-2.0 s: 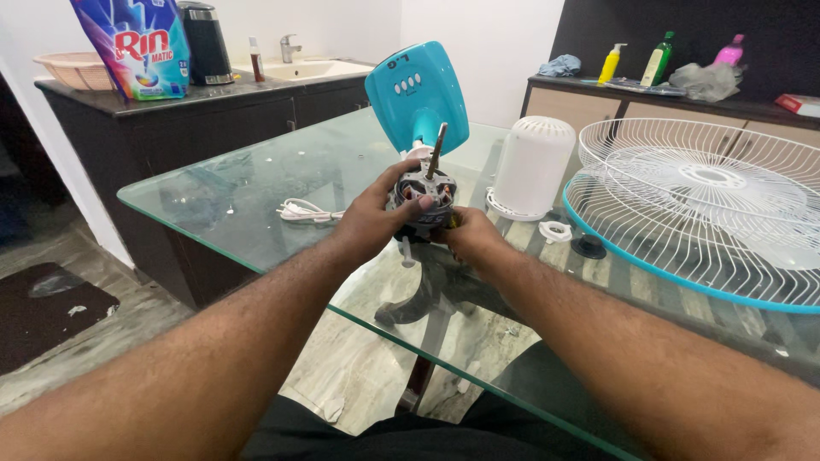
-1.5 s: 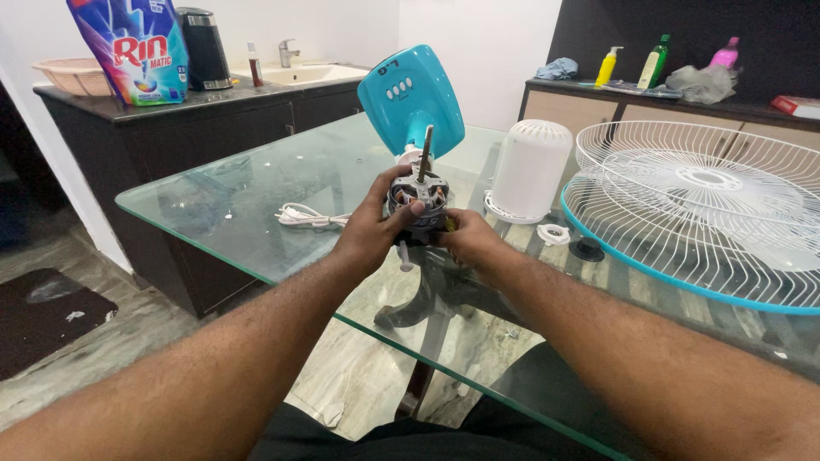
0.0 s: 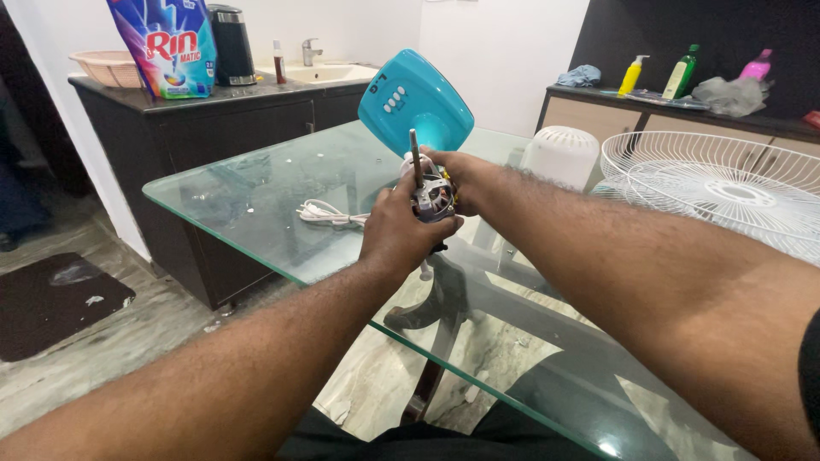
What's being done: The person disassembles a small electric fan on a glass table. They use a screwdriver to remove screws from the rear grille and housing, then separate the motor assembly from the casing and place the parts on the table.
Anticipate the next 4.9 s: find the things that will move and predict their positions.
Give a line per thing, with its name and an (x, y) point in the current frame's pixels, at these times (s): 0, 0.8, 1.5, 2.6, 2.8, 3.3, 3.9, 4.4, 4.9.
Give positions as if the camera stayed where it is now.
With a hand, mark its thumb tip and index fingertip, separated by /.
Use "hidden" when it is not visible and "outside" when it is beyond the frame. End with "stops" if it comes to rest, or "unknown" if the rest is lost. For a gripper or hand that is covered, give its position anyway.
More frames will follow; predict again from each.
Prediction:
teal table fan body with exposed motor: (423, 151) (423, 157) (414, 167) (391, 172) (389, 171) (390, 165) (385, 157) stops
yellow-handled screwdriver: (445, 174) (449, 172) (463, 215) (464, 226) (462, 225) (459, 228) (450, 254) (431, 269) (426, 266)
left hand: (459, 228)/(419, 163) (465, 237)/(433, 165) (439, 230)/(420, 174) (417, 224)/(366, 185) (417, 223)/(390, 199) (406, 209)/(379, 203) (403, 198)/(371, 192) (403, 197)/(377, 194) (405, 203)/(385, 196)
right hand: (420, 145)/(413, 168) (425, 146)/(417, 167) (446, 170)/(435, 188) (445, 238)/(443, 225) (442, 237)/(441, 221) (453, 236)/(453, 232) (447, 234)/(431, 244) (428, 255)/(414, 266) (424, 255)/(409, 265)

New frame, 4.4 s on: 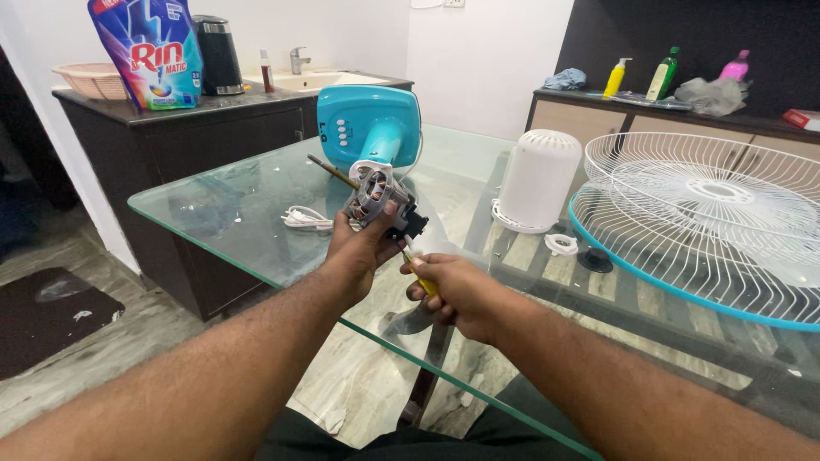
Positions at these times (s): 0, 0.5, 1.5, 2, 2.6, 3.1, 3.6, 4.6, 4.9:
yellow-handled screwdriver: (422, 275) (416, 272) (416, 271) (416, 268) (420, 265) (414, 253) (413, 255) (416, 258) (424, 258)
left hand: (392, 206)/(368, 204) (395, 212)/(375, 205) (395, 213)/(386, 211) stops
right hand: (419, 262)/(406, 273) (414, 262)/(400, 272) (417, 264)/(400, 272) (417, 263)/(401, 273) (425, 258)/(407, 272) (417, 259)/(405, 279) (412, 257)/(407, 279) (419, 258)/(409, 275) (419, 263)/(429, 262)

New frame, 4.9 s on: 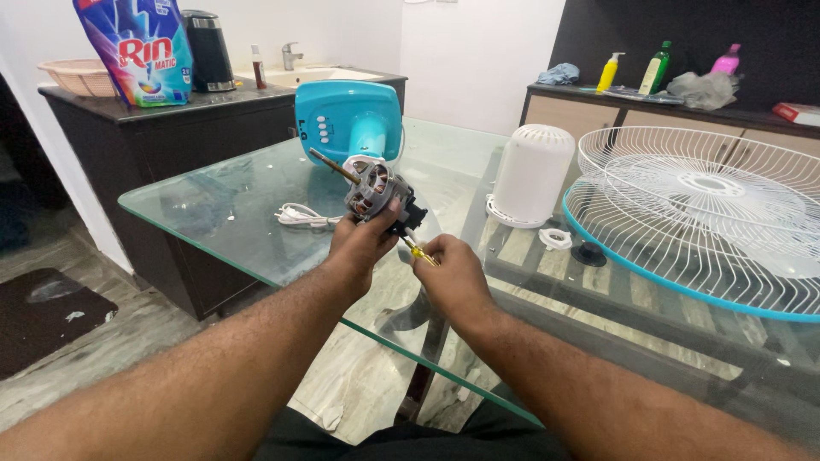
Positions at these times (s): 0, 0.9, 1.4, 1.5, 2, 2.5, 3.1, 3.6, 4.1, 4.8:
right hand: (414, 257)/(424, 256) (414, 246)/(424, 258) (409, 254)/(422, 256) (409, 251)/(424, 253) (409, 256)/(429, 242) stops

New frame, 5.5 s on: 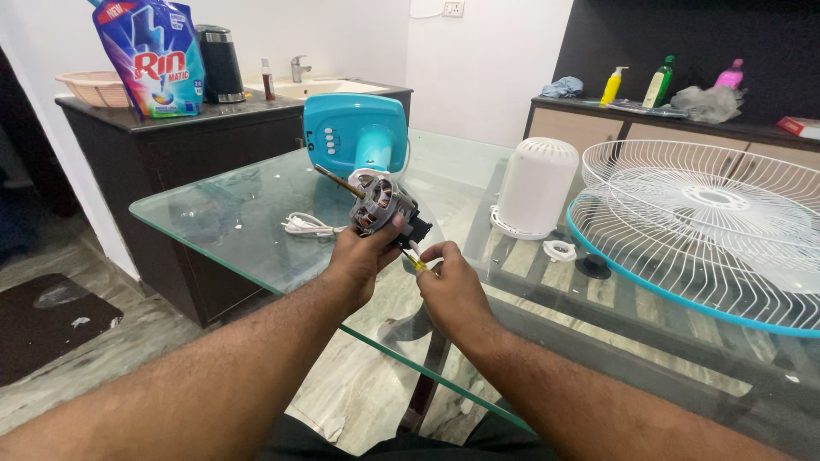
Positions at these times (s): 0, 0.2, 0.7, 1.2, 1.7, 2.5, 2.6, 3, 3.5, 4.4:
yellow-handled screwdriver: (419, 265) (419, 265) (419, 266) (431, 256) (418, 236) (413, 234) (414, 234) (414, 234) (426, 235) (522, 241)
right hand: (422, 272)/(427, 259) (423, 273)/(427, 259) (424, 274)/(427, 260) (435, 269)/(439, 249) (406, 253)/(417, 248) (406, 247)/(413, 243) (406, 248)/(413, 244) (404, 253)/(412, 245) (412, 251)/(419, 246) (517, 257)/(523, 252)

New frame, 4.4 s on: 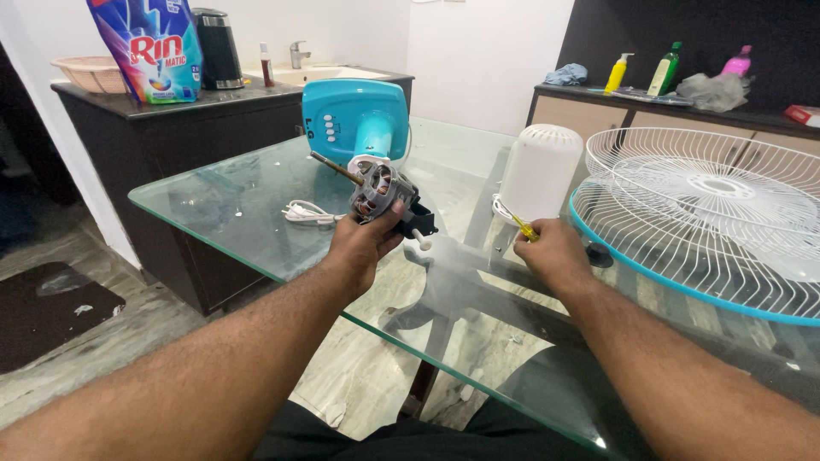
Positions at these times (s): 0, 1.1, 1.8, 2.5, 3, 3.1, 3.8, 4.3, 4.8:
yellow-handled screwdriver: (524, 228) (490, 216) (451, 215) (450, 210) (448, 210) (447, 210) (439, 209) stops
left hand: (399, 207)/(392, 204) (398, 205)/(392, 203) (398, 208)/(390, 205) (399, 209)/(391, 206) (399, 209)/(391, 206) (400, 208)/(392, 205) (401, 208)/(395, 203) (405, 235)/(391, 208) (403, 225)/(388, 206)
right hand: (519, 244)/(525, 239) (473, 225)/(478, 241) (430, 226)/(432, 226) (426, 219)/(433, 218) (424, 220)/(430, 215) (424, 219)/(429, 214) (420, 217)/(420, 220) stops

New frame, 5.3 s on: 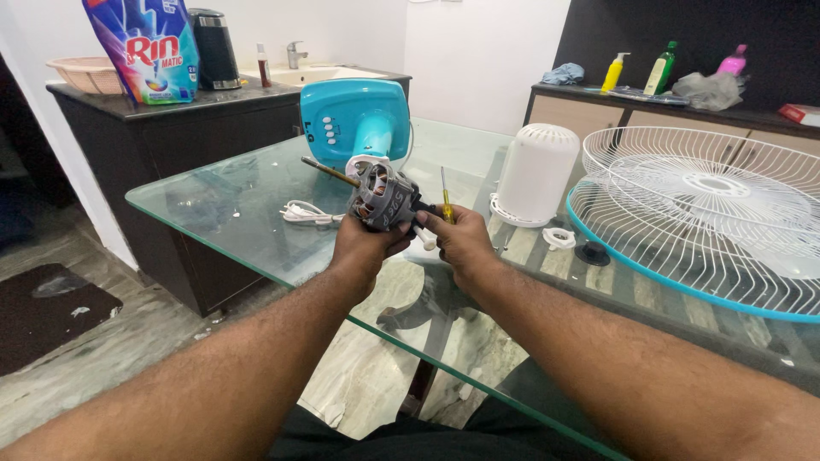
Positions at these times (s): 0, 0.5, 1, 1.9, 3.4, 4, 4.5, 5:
yellow-handled screwdriver: (447, 207) (445, 206) (449, 208) (456, 204) (461, 199) (462, 200) (459, 200) (454, 207)
right hand: (418, 214)/(422, 215) (422, 211)/(422, 211) (422, 214)/(424, 214) (434, 210)/(431, 218) (446, 207)/(439, 215) (445, 202)/(441, 217) (441, 201)/(439, 216) (429, 215)/(426, 211)

